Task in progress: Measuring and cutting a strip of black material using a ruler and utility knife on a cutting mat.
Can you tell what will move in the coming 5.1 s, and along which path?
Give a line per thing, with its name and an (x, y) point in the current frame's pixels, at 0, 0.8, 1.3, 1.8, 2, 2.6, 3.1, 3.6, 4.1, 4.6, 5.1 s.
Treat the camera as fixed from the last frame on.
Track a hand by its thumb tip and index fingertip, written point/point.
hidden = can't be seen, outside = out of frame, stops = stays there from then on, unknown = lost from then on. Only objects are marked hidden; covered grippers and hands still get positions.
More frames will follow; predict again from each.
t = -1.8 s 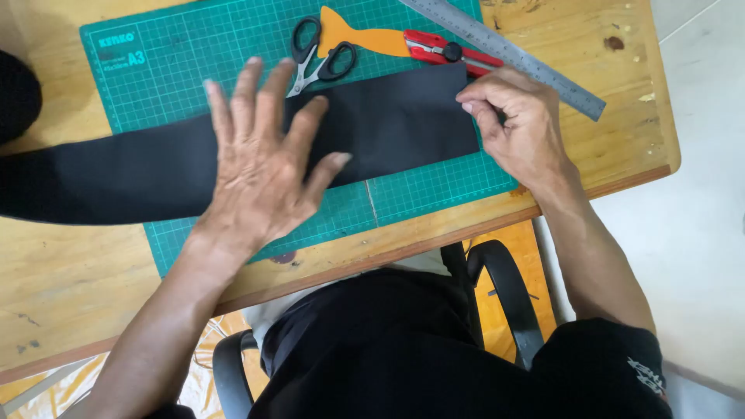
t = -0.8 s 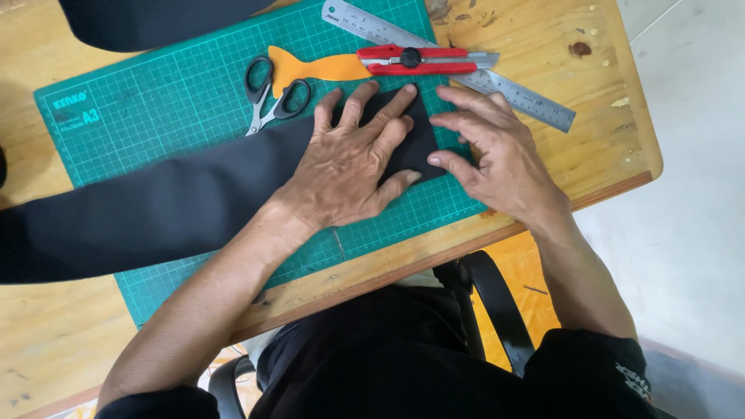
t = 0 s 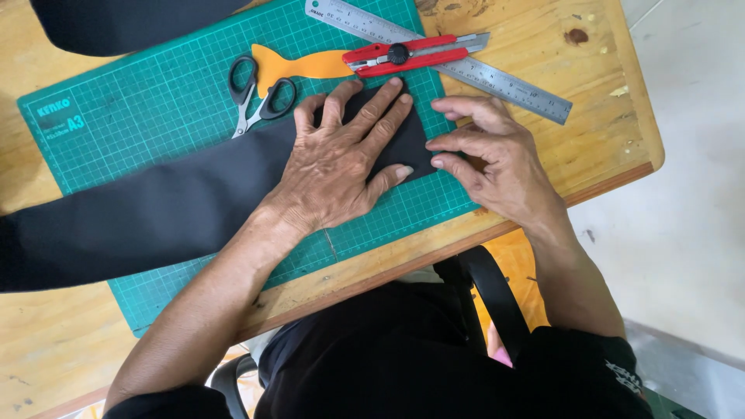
long black material strip: (214, 197) (213, 197) (203, 205) (198, 208) (197, 207) (193, 212) (196, 209) stops
left hand: (409, 173)/(407, 99) (410, 173)/(399, 99) (410, 174)/(397, 99) (410, 173)/(398, 98) (389, 182)/(378, 117) (261, 229)/(248, 158) (256, 223)/(244, 159) (254, 223)/(246, 158) (390, 171)/(390, 113) (387, 174)/(395, 110) (395, 176)/(404, 106)
right hand: (429, 158)/(426, 145) (429, 158)/(416, 138) (408, 157)/(399, 137) (408, 160)/(399, 139) (406, 159)/(398, 140) (406, 159)/(398, 140) (414, 155)/(400, 136) (418, 159)/(402, 137) (420, 160)/(402, 139) (428, 162)/(417, 146) (432, 157)/(416, 145)

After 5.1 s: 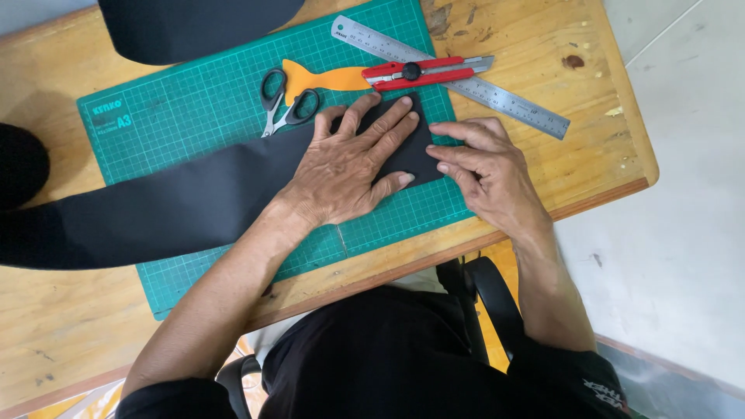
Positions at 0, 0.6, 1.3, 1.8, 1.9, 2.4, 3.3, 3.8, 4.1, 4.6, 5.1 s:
left hand: (405, 178)/(415, 116) (406, 180)/(414, 116) (406, 182)/(411, 119) (412, 183)/(410, 117) (412, 183)/(411, 116) (413, 184)/(411, 112) (277, 211)/(278, 157) (244, 223)/(243, 165) stops
right hand: (439, 162)/(425, 151) (435, 169)/(425, 150) (426, 164)/(432, 153) (428, 169)/(432, 152) (428, 172)/(433, 152) (426, 175)/(415, 143) (408, 174)/(409, 118) (412, 169)/(417, 146) (416, 167)/(411, 134) (415, 169)/(418, 146) (416, 169)/(415, 138)

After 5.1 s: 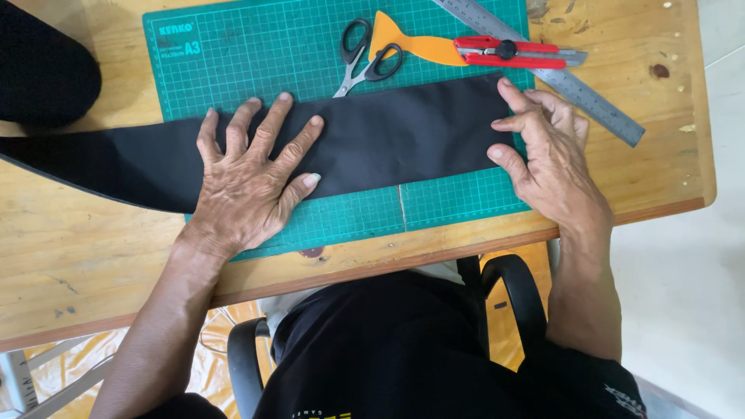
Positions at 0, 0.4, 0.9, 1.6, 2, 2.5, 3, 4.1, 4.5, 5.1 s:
left hand: (317, 180)/(319, 122) (314, 174)/(316, 117) (318, 177)/(317, 117) (473, 156)/(488, 101) (477, 161)/(502, 108) (483, 171)/(502, 109) (482, 159)/(499, 111) (482, 162)/(500, 107) (477, 163)/(492, 101) (420, 183)/(435, 124)
right hand: (490, 151)/(494, 119) (491, 149)/(496, 97) (505, 148)/(501, 92) (505, 149)/(494, 127) (531, 137)/(514, 108) (514, 150)/(505, 120) (518, 158)/(506, 90) (502, 162)/(494, 103) (502, 160)/(492, 109) (495, 160)/(490, 110)

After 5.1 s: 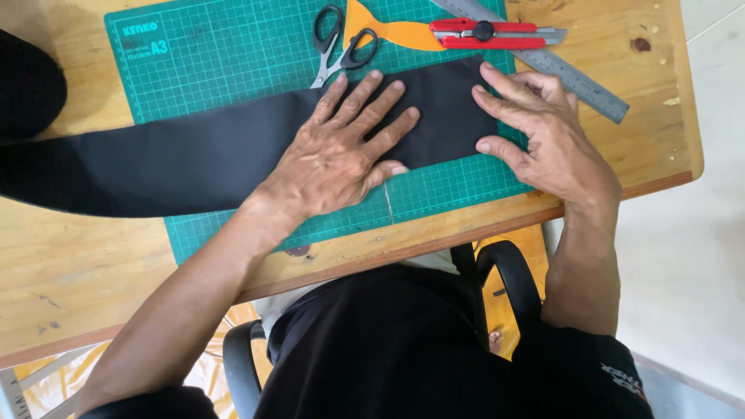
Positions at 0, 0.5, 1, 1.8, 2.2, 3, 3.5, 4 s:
left hand: (404, 173)/(416, 112) (307, 190)/(321, 133) (300, 186)/(320, 134) (302, 185)/(320, 134) (301, 182)/(319, 133) (301, 182)/(319, 134) (301, 186)/(318, 133) (291, 185)/(306, 129)

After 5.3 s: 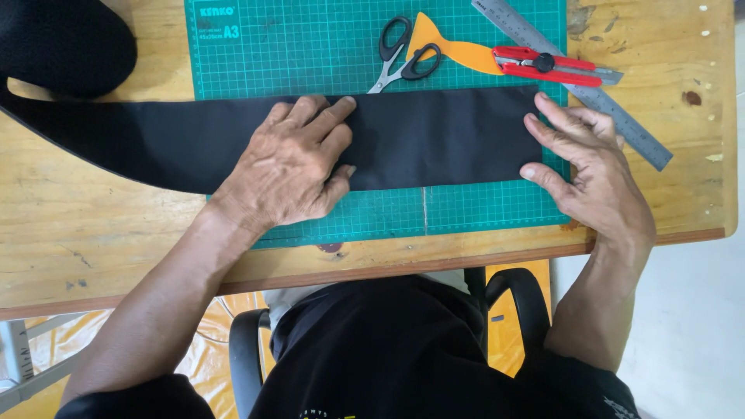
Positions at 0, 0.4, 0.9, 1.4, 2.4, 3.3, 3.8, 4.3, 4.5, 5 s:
black-handled scissors: (399, 59) (399, 59) (394, 25) (408, 23) (405, 33) stops
left hand: (347, 168)/(341, 136) (385, 148)/(380, 94) (384, 131)/(383, 58) (399, 140)/(392, 47) (342, 176)/(330, 121) (328, 190)/(336, 123) (327, 188)/(333, 120) (326, 187)/(333, 118) (323, 184)/(333, 120) (332, 198)/(334, 122)
right hand: (524, 173)/(526, 123) (524, 172)/(526, 122) (524, 171)/(527, 121) (524, 172)/(527, 122) (524, 173)/(526, 123) (523, 170)/(524, 122) (536, 159)/(525, 122) stops

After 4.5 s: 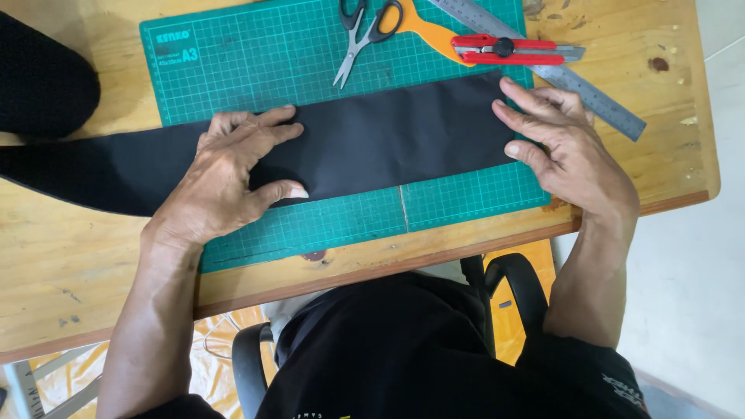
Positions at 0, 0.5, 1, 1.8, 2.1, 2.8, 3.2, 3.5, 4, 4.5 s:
steel ruler: (538, 61) (538, 61) (538, 61) (538, 61) (538, 61) (548, 47) (588, 98) (337, 186) (313, 166) (304, 173)
left hand: (299, 193)/(300, 129) (309, 206)/(302, 132) (309, 205)/(307, 140) (310, 199)/(308, 141) (310, 200)/(308, 139) (309, 200)/(307, 141) (298, 195)/(305, 142) (297, 191)/(302, 151) (303, 187)/(316, 131) (313, 192)/(305, 143)
right hand: (510, 145)/(494, 109) (508, 145)/(494, 110) (508, 145)/(494, 109) (508, 149)/(493, 109) (558, 112)/(560, 92) (602, 100)/(600, 94) (597, 183)/(609, 150) (376, 231)/(357, 212) (347, 189)/(335, 159) (392, 174)/(394, 137)

